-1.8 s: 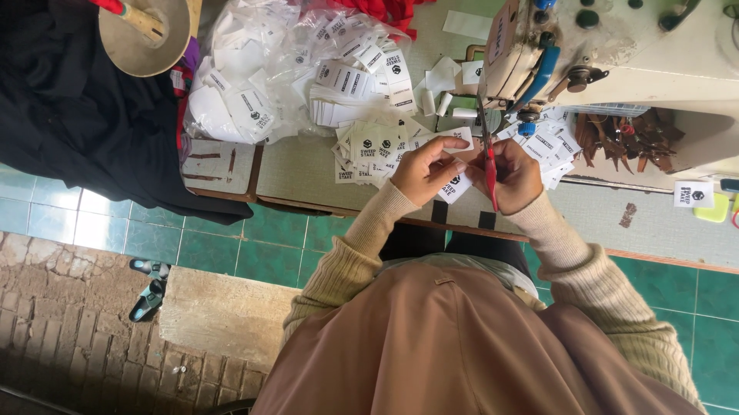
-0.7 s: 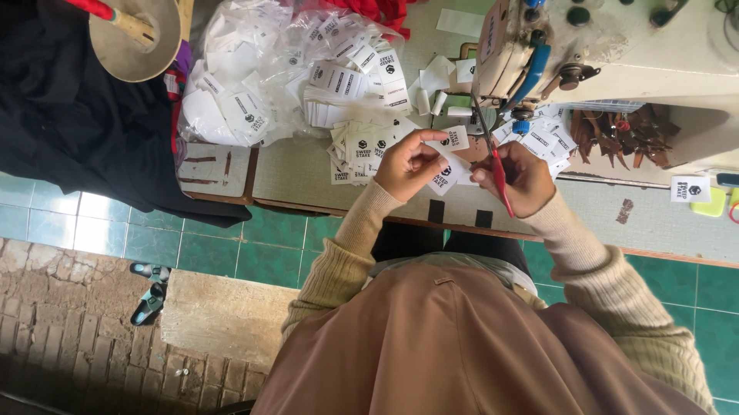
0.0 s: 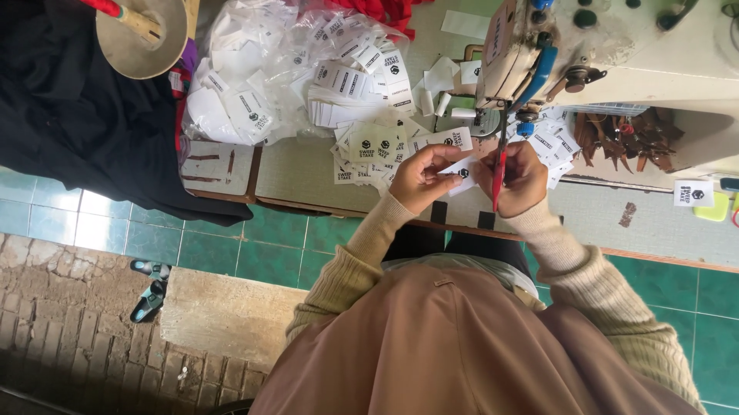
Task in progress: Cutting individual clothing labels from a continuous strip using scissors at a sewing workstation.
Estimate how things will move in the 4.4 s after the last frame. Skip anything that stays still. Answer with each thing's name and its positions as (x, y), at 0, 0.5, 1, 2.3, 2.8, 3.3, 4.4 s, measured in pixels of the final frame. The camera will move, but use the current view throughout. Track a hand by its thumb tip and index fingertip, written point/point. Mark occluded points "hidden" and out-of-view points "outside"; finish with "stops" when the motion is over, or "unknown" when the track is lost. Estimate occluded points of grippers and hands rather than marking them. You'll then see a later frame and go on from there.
red-handled scissors: (501, 158) (501, 158) (497, 156) (482, 173) stops
white square logo label: (460, 175) (460, 173) (459, 169) (445, 139) (446, 138) (448, 140) (396, 138)
left hand: (462, 179)/(460, 152) (461, 170)/(454, 146) (458, 165)/(455, 147) (438, 138)/(429, 124) (438, 138)/(429, 123) (442, 139)/(434, 125) (391, 136)/(389, 132)
right hand: (476, 166)/(492, 159) (477, 163)/(493, 158) (471, 160)/(490, 155) (470, 181)/(479, 175) (471, 185)/(482, 185) (471, 184)/(480, 184) (477, 187)/(498, 182)

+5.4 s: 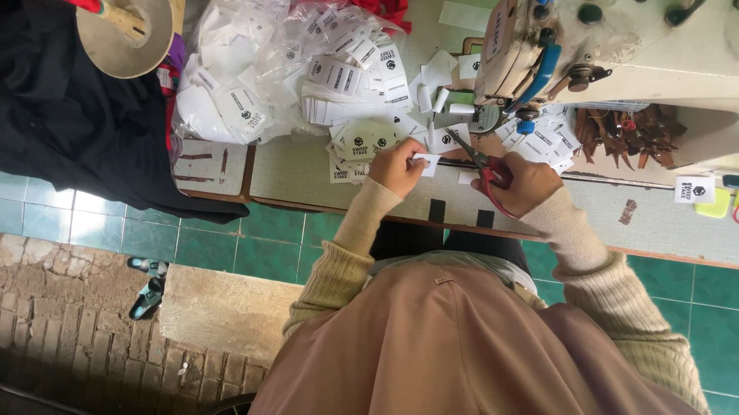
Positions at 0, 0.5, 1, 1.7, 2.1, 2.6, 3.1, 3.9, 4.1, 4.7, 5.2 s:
red-handled scissors: (483, 166) (476, 170) (484, 168) (495, 165) (478, 168) (475, 170) (459, 186) (455, 187) (455, 187) (454, 187) (472, 183)
white square logo label: (425, 165) (402, 170) (402, 170) (402, 170) hidden hidden hidden hidden hidden hidden hidden
left hand: (424, 162)/(424, 156) (379, 140)/(382, 127) (432, 140)/(431, 122) (472, 177)/(475, 167) (404, 171)/(405, 150) (401, 172)/(403, 153) (402, 174)/(404, 163) (399, 176)/(403, 173) (401, 177)/(404, 176) (366, 145)/(366, 114) (402, 158)/(404, 157)
right hand: (479, 182)/(500, 175) (478, 190)/(500, 180) (487, 190)/(506, 179) (496, 177)/(516, 176) (480, 186)/(498, 180) (475, 187)/(496, 181) (466, 199)/(479, 184) (465, 203)/(476, 184) (464, 205)/(475, 187) (466, 205)/(477, 187) (472, 200)/(489, 185)

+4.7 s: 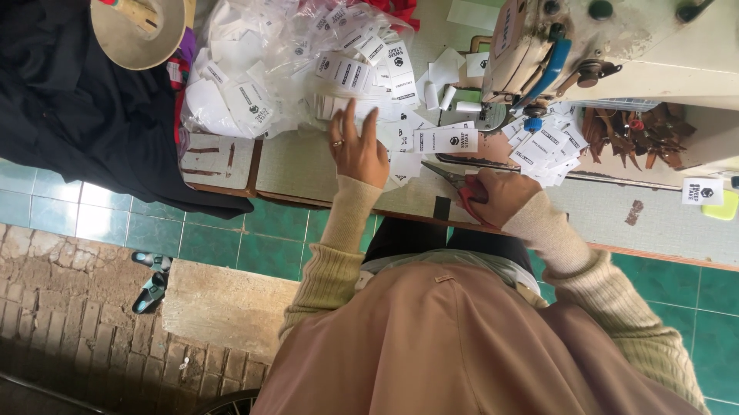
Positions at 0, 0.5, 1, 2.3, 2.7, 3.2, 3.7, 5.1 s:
red-handled scissors: (461, 186) (479, 182) (534, 168) (502, 168) (505, 180) (517, 201) (508, 199) (526, 186)
white printed label strip: (446, 141) (446, 141) (446, 141) (458, 137) (448, 129) (462, 151) (471, 160) (451, 151)
left hand: (374, 143)/(374, 111) (409, 156)/(411, 155) (496, 161)/(501, 158) (444, 146)/(452, 128) (441, 137)/(436, 109) (452, 157)/(460, 152) (464, 175)/(471, 160) (447, 165)/(456, 150)
right hand: (473, 204)/(484, 186) (479, 199)/(496, 184) (526, 180)/(555, 177) (511, 183)/(529, 176) (498, 196)/(515, 186) (514, 220)/(520, 209) (506, 221)/(510, 206) (519, 206)/(530, 193)

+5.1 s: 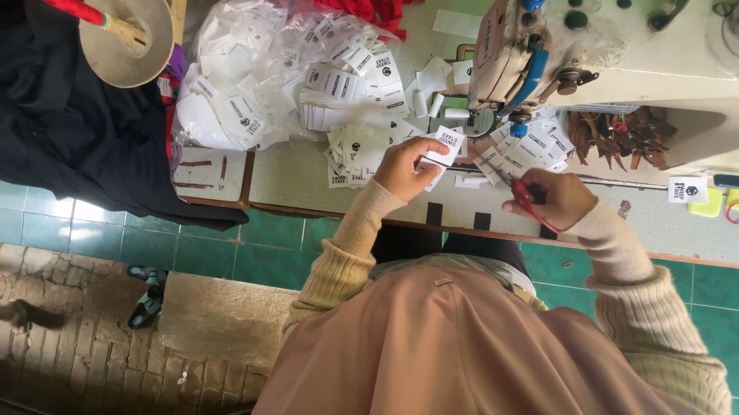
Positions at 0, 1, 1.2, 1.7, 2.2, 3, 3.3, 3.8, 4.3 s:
red-handled scissors: (516, 188) (515, 150) (518, 150) (508, 165) (498, 179) (492, 173) (492, 173) (488, 175) (492, 183)
white printed label strip: (436, 143) (436, 143) (436, 143) (446, 144) (447, 142) (450, 136) (450, 136) (452, 140) (446, 143)
left hand: (437, 169)/(445, 154) (373, 151)/(378, 134) (410, 150)/(412, 133) (433, 154)/(433, 134) (432, 153)/(436, 141) (443, 153)/(438, 145) (441, 152)/(439, 146) (439, 155)/(436, 154) (453, 161)/(445, 156)
right hand: (510, 208)/(520, 194) (521, 165)/(534, 145) (532, 165)/(545, 145) (519, 182)/(530, 168) (508, 203)/(529, 187) (506, 197)/(523, 185) (507, 194)/(523, 185) (500, 198)/(516, 185) (495, 197)/(512, 186)

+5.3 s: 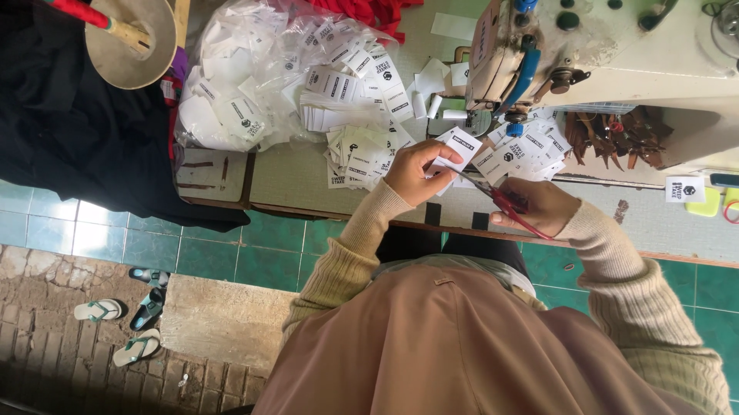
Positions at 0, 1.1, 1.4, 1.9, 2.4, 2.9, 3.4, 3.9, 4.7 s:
red-handled scissors: (495, 197) (493, 199) (492, 196) (521, 186) (522, 184) (530, 177) (499, 186) (500, 177) (501, 176)
left hand: (452, 170)/(458, 162) (458, 183)/(465, 173) (453, 178)/(464, 165) (450, 180)/(468, 171) (371, 144)/(375, 137) (429, 160)/(430, 146) (430, 159)/(430, 142) (429, 159)/(433, 142) (440, 155)/(444, 128)
right hand: (491, 217)/(499, 201) (487, 216)/(498, 205) (490, 215)/(502, 207) (514, 202)/(547, 201) (512, 200)/(550, 202) (515, 189)/(552, 189) (501, 201)/(522, 193) (503, 191)/(522, 185) (508, 194)/(526, 184)

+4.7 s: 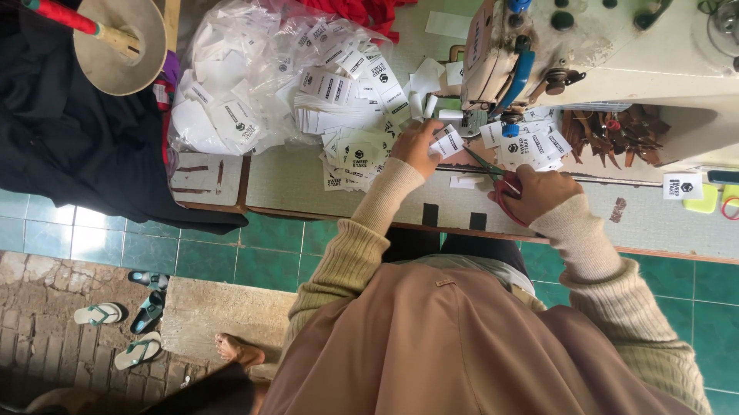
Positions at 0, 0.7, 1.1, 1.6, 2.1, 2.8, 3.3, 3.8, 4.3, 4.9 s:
red-handled scissors: (498, 176) (496, 197) (495, 198) (492, 200) (490, 202) (487, 203) (498, 179) (488, 167) (510, 154) (488, 173)
white printed label strip: (443, 143) (437, 156) (445, 162) (447, 167) (448, 173) (449, 177) (441, 165) (448, 181) hidden hidden
left hand: (437, 156)/(440, 129) (428, 158)/(438, 153) (443, 174)/(449, 162) (444, 177)/(452, 164) (445, 178)/(453, 167) (446, 182)/(455, 170) (434, 176)/(447, 166) (433, 192)/(453, 184) (382, 156)/(392, 142) (433, 154)/(428, 148)
right hand: (505, 195)/(523, 185) (489, 218)/(504, 196) (494, 217)/(498, 203) (491, 219)/(493, 204) (490, 220)/(493, 209) (485, 219)/(490, 211) (490, 201)/(501, 189) (477, 179)/(490, 162) (520, 173)/(530, 152) (495, 194)/(506, 177)

